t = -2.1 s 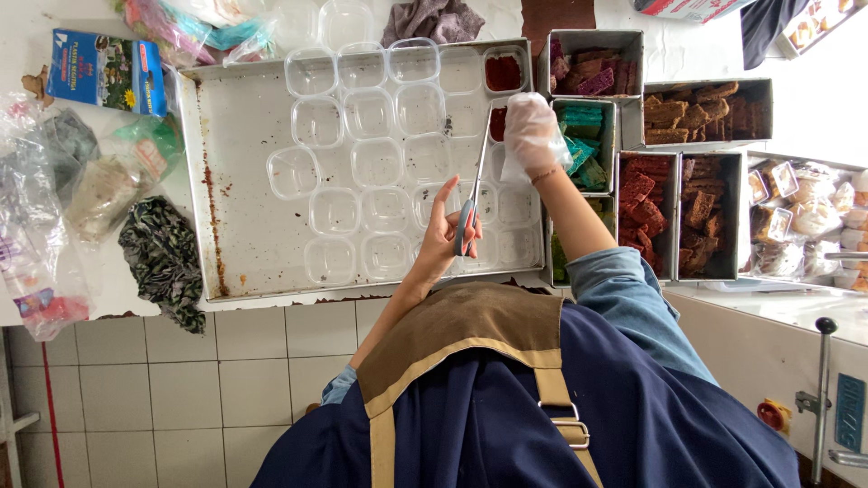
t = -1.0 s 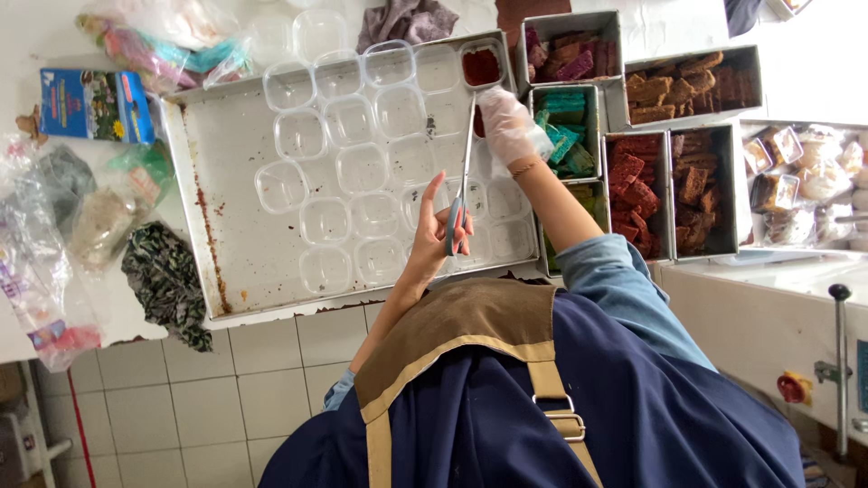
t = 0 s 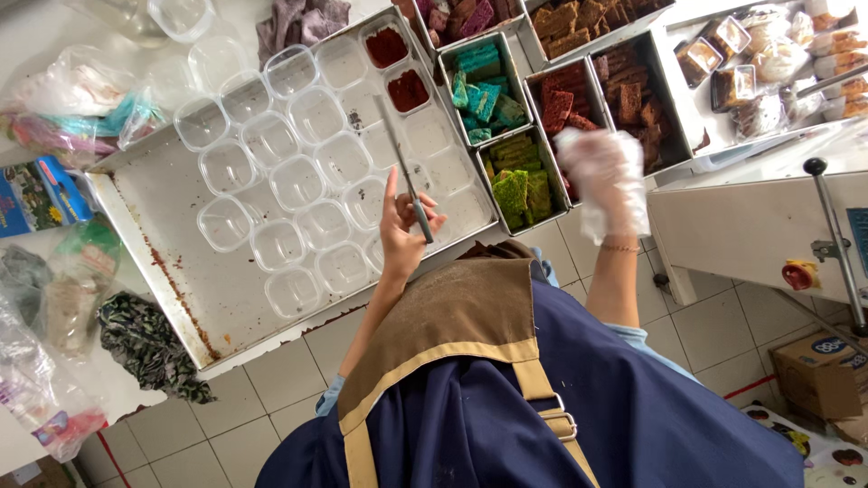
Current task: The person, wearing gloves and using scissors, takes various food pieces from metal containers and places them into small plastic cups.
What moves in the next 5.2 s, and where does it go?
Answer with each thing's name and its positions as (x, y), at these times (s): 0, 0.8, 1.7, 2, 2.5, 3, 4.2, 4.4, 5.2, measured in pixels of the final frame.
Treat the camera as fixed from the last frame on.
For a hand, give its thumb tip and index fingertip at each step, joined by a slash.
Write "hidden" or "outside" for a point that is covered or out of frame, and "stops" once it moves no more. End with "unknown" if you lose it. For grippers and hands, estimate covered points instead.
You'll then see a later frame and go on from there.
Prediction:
grey-handled scissors: (410, 183) (406, 191) (404, 188) (405, 187) (408, 187) (419, 185) (491, 197) (497, 199) (505, 210)
green cake piece: hidden (509, 129) (435, 128) stops
green cake piece: hidden hidden hidden hidden hidden hidden (534, 138) (541, 141) (538, 162)
left hand: (445, 219)/(397, 170) (439, 226)/(396, 181) (440, 222)/(389, 179) (440, 224)/(390, 178) (443, 225)/(393, 179) (449, 226)/(405, 176) (499, 231)/(476, 182) (501, 236)/(483, 190) (503, 229)/(499, 205)
right hand: (567, 149)/(569, 148) (518, 127)/(518, 103) (448, 109)/(448, 108) (451, 122)/(446, 117) (450, 124)/(444, 121) (543, 113)/(548, 117) (537, 144)/(543, 105) (540, 146)/(551, 113) (539, 165)/(550, 133)

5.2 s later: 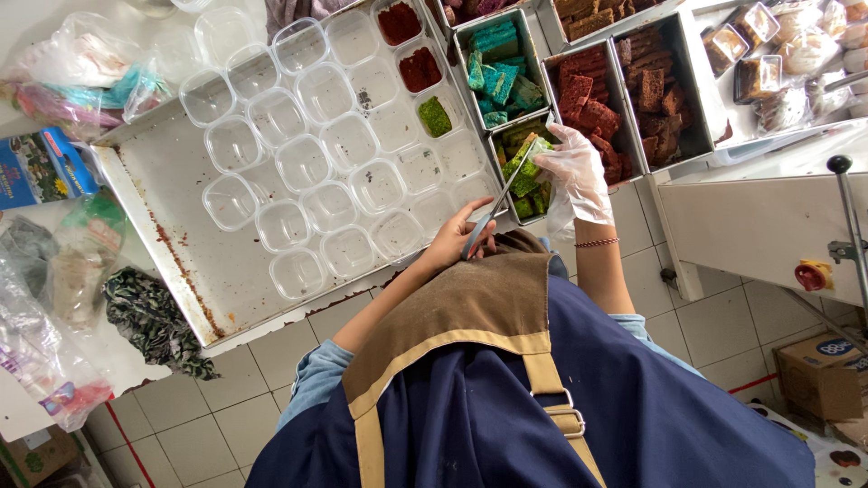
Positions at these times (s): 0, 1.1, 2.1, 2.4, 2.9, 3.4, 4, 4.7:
grey-handled scissors: (498, 203) (450, 182) (406, 173) (407, 169) (411, 171) (413, 165) (423, 167) (415, 172)
green cake piece: (533, 156) (526, 145) (460, 115) (438, 105) stops
green cake piece: hidden hidden hidden hidden hidden hidden (508, 161) (530, 146)
left hand: (494, 223)/(493, 198) (443, 208)/(456, 185) (398, 199)/(408, 170) (399, 199)/(408, 170) (402, 201)/(414, 172) stops
right hand: (535, 159)/(549, 126) (534, 142)/(535, 147) (451, 86)/(458, 85) (475, 81)/(479, 77) (459, 94)/(465, 95) (466, 81)/(464, 95) (514, 165)/(512, 153) (523, 147)/(530, 136)

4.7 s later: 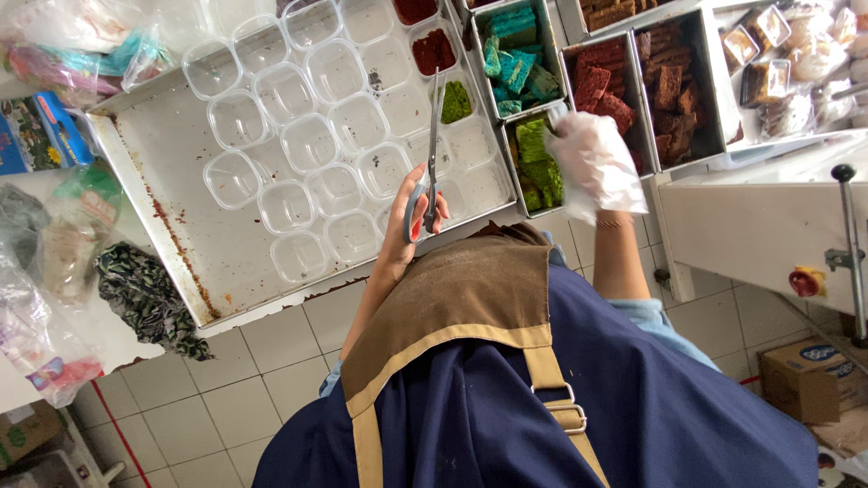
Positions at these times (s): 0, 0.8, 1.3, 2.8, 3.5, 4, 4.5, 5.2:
grey-handled scissors: (431, 163) (404, 165) (410, 163) (425, 165) stops
green cake piece: (549, 140) (454, 142) (445, 142) (459, 132) stops
left hand: (421, 193)/(431, 162) (398, 201)/(406, 166) (401, 197)/(409, 162) (416, 198)/(425, 164) (417, 198)/(428, 166) stops
right hand: (543, 141)/(550, 130) (470, 127)/(458, 129) (464, 132)/(455, 129) (482, 128)/(484, 117) (477, 129)/(474, 126) (477, 144)/(478, 137) (468, 125)/(466, 132) (543, 126)/(555, 125)

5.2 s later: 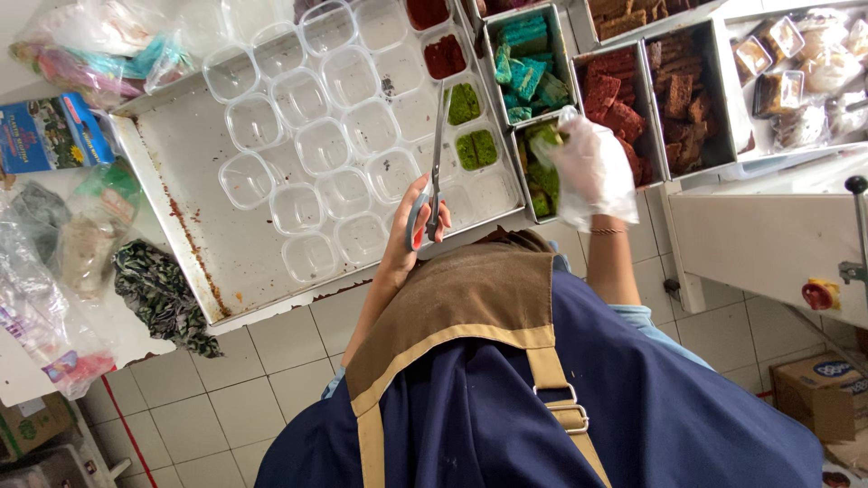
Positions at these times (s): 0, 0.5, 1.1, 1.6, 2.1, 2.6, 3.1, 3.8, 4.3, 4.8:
grey-handled scissors: (435, 172) (435, 163) (425, 159) (436, 168) (441, 174) (442, 174) (449, 175) (448, 166) (442, 167) (458, 170)
teal cake piece: hidden hidden (570, 65) (507, 154) (494, 172) (493, 182) stops
left hand: (425, 203)/(437, 173) (425, 197)/(434, 167) (420, 193)/(430, 160) (428, 202)/(438, 173) (431, 208)/(442, 176) (434, 208)/(443, 177) (440, 209)/(448, 179) (441, 202)/(449, 170) (434, 201)/(440, 171) (457, 204)/(454, 170)
right hand: (546, 139)/(558, 138) (511, 68)/(521, 72) (579, 74)/(571, 64) (513, 161)/(512, 146) (497, 181)/(507, 175) (514, 188)/(517, 176) (514, 190)/(512, 171) (523, 38)/(522, 34) (537, 73)/(533, 70) (554, 82)/(548, 73)

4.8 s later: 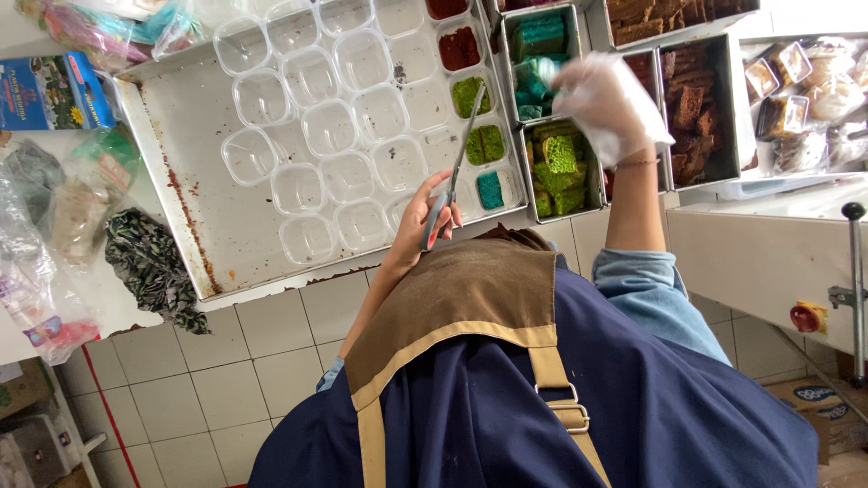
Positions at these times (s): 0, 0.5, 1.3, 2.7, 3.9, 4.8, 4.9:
grey-handled scissors: (454, 174) (453, 171) (452, 169) (478, 183) (448, 207) stops
small teal cake piece: hidden hidden hidden (515, 120) hidden hidden (505, 191)
left hand: (449, 208)/(450, 173) (450, 206)/(450, 172) (447, 204)/(449, 170) (476, 214)/(466, 173) (435, 233)/(447, 213) stops
right hand: (557, 95)/(552, 85) (533, 61)/(535, 71) (532, 70)/(525, 72) (523, 117)/(525, 106) (515, 192)/(513, 191) (502, 172)/(511, 174) (503, 169)/(511, 169)

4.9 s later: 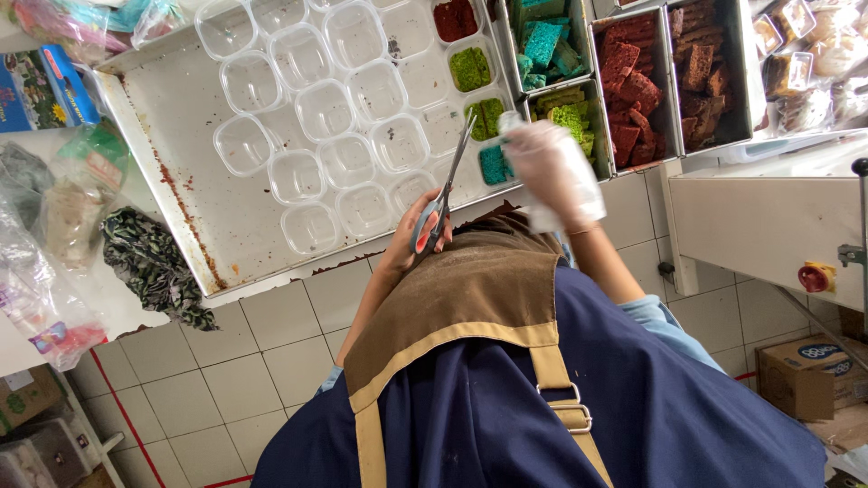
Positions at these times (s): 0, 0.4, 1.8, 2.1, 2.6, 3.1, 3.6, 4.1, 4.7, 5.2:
grey-handled scissors: (449, 186) (453, 180) (449, 180) (448, 179) (451, 181) (450, 181) (451, 180) (443, 169) (429, 151) (427, 148)
left hand: (436, 212)/(450, 192) (439, 208)/(452, 188) (438, 208)/(455, 186) (437, 207)/(453, 187) (438, 210)/(456, 188) (439, 207)/(455, 188) (438, 209)/(456, 188) (430, 202)/(448, 179) (419, 184)/(436, 159) (417, 180)/(436, 157)
right hand: (504, 142)/(512, 143) (516, 169)/(519, 179) (504, 163)/(504, 175) (516, 156)/(517, 167) (511, 165)/(511, 165) (542, 145)/(544, 148) (508, 168)/(511, 157) (504, 167)/(507, 164) (519, 41)/(545, 32) outside

